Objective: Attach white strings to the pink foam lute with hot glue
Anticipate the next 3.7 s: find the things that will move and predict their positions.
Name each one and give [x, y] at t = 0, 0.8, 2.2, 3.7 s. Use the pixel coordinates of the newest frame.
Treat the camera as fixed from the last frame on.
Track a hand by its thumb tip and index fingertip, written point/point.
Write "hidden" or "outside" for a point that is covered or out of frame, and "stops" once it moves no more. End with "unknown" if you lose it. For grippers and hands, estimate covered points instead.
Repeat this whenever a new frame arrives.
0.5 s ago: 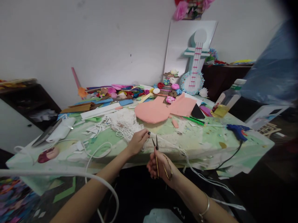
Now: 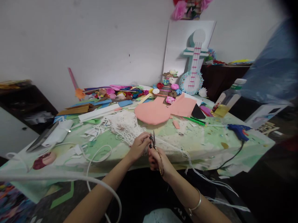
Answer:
white string strands: [179, 151] [179, 161] [169, 159] [164, 85]
gold-handled scissors: [156, 152] [157, 152] [184, 137] [213, 140]
left hand: [152, 137]/[151, 144] [152, 138]/[149, 143] [147, 135]/[146, 141] [105, 109]/[102, 103]
right hand: [148, 145]/[150, 153] [151, 145]/[152, 156] [180, 140]/[181, 135] [241, 50]/[237, 55]

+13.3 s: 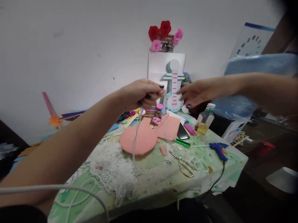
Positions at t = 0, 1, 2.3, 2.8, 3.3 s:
white string strands: [139, 127] [139, 126] [136, 134] [138, 132] [142, 130]

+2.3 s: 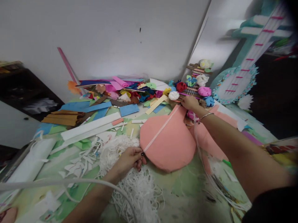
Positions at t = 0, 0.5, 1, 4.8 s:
white string strands: [162, 129] [165, 128] [175, 130] [174, 124]
pink foam lute: [168, 141] [168, 142] [176, 149] [180, 148]
left hand: [146, 156]/[145, 160] [145, 157]/[145, 157] [148, 158]/[148, 157] [142, 159]/[151, 160]
right hand: [179, 103]/[181, 102] [189, 98]/[188, 99] [209, 96]/[204, 97] unknown

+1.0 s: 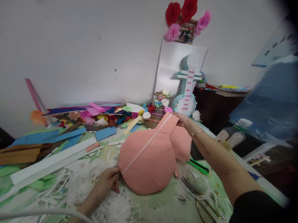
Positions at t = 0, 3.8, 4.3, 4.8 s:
white string strands: [148, 144] [146, 139] [141, 134] [146, 111]
left hand: [124, 175]/[126, 176] [119, 179]/[129, 178] [116, 172]/[119, 176] [122, 167]/[123, 165]

